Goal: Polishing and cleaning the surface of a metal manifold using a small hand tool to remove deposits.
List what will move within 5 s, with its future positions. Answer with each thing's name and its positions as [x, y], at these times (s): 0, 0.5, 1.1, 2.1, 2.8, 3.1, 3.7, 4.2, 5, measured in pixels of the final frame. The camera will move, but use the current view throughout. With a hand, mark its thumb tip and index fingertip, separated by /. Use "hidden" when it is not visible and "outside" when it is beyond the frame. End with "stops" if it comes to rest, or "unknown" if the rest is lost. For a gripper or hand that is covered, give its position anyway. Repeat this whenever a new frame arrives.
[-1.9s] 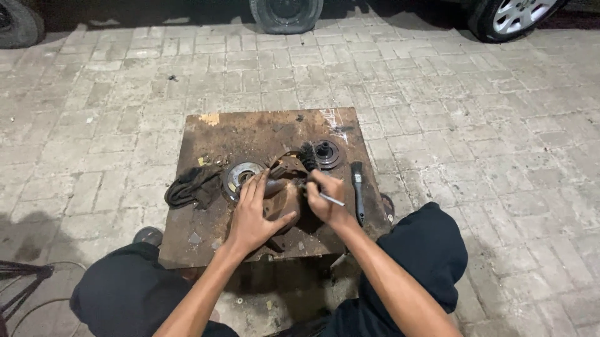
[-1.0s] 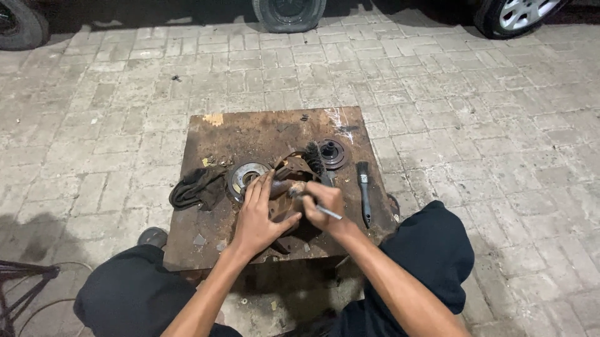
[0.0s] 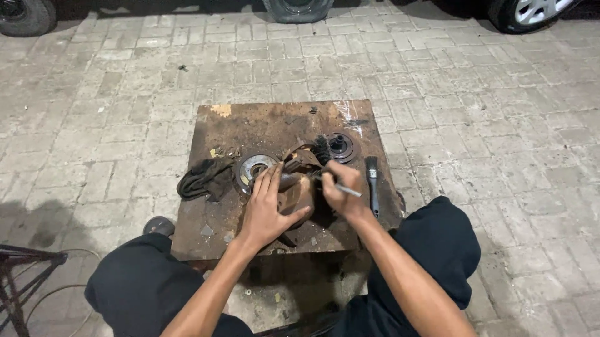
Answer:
small silver-handled wire brush: [337, 186] [327, 201] [329, 194] [340, 185] [334, 189] [331, 191] [328, 193] [335, 188] [331, 200]
right hand: [327, 174]/[325, 181] [317, 186]/[316, 193] [317, 179]/[316, 187] [327, 171]/[327, 178] [322, 178]/[319, 186] [320, 177]/[317, 187] [313, 178]/[315, 188] [322, 173]/[325, 183] [314, 186]/[322, 194]

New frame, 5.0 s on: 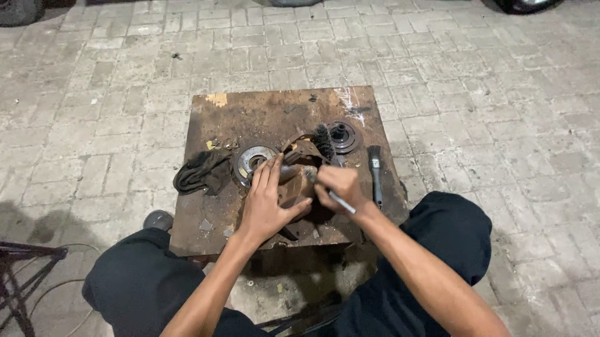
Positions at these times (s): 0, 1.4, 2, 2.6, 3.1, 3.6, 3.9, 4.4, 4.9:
right hand: [315, 180]/[323, 188] [311, 186]/[311, 189] [324, 173]/[325, 180] [315, 183]/[320, 192] [317, 173]/[318, 182] [314, 177]/[319, 184] [319, 170]/[324, 179] [315, 180]/[320, 192] [318, 171]/[319, 180]

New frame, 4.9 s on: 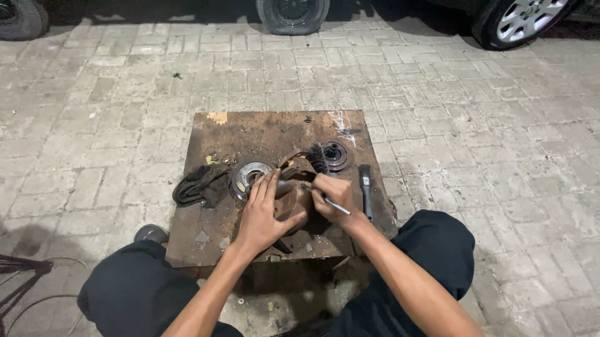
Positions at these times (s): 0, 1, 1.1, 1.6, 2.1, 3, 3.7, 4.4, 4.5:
small silver-handled wire brush: [326, 199] [328, 201] [333, 195] [325, 208] [323, 206] [333, 189] [326, 206] [322, 208] [326, 203]
right hand: [315, 185]/[316, 193] [317, 187]/[319, 196] [324, 179]/[327, 188] [311, 193]/[314, 203] [310, 192]/[312, 200] [325, 174]/[322, 183] [312, 192]/[314, 201] [309, 193]/[314, 203] [315, 187]/[318, 197]

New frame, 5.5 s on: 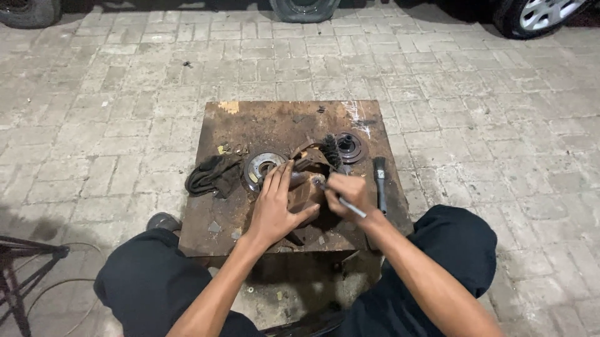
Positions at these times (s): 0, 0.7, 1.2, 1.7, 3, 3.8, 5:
right hand: [330, 184]/[333, 195] [325, 193]/[330, 205] [333, 177]/[336, 187] [323, 188]/[325, 199] [328, 185]/[332, 196] [320, 183]/[322, 191] [333, 178]/[336, 185]

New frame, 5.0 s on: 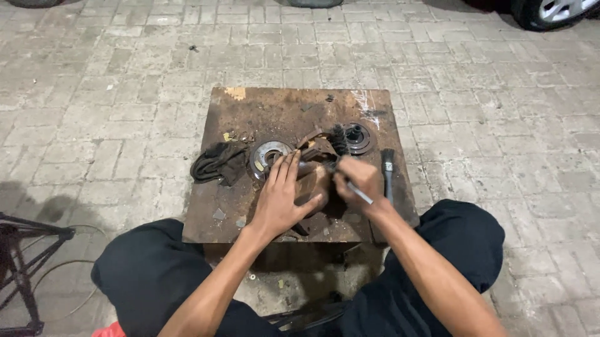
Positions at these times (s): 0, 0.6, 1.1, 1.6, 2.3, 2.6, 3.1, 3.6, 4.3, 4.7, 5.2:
left hand: [321, 198]/[298, 154] [322, 197]/[298, 156] [319, 196]/[298, 157] [317, 193]/[298, 157] [320, 192]/[299, 157] [320, 187]/[298, 155] [311, 186]/[299, 155] stops
right hand: [339, 170]/[342, 177] [336, 172]/[337, 182] [336, 170]/[339, 181] [328, 179]/[334, 187] [328, 179]/[329, 184] [331, 175]/[336, 181] [342, 168]/[345, 179] [342, 169]/[339, 183] [336, 173]/[334, 171] [339, 181]/[336, 177] [330, 185]/[336, 183]

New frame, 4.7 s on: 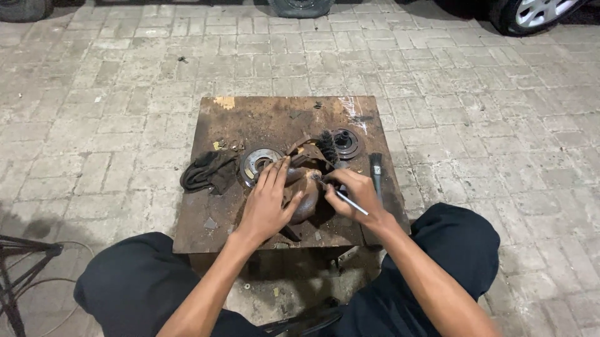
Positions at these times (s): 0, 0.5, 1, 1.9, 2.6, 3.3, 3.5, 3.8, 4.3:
small silver-handled wire brush: [340, 196] [337, 194] [335, 200] [331, 195] [331, 206] [345, 185] [332, 199] [342, 193] [341, 190]
right hand: [327, 185]/[325, 181] [319, 189]/[324, 187] [317, 192]/[325, 188] [314, 196]/[317, 190] [315, 200]/[319, 194] [343, 175]/[332, 183] [321, 188]/[316, 195] [333, 181]/[327, 189] [331, 176]/[329, 184]

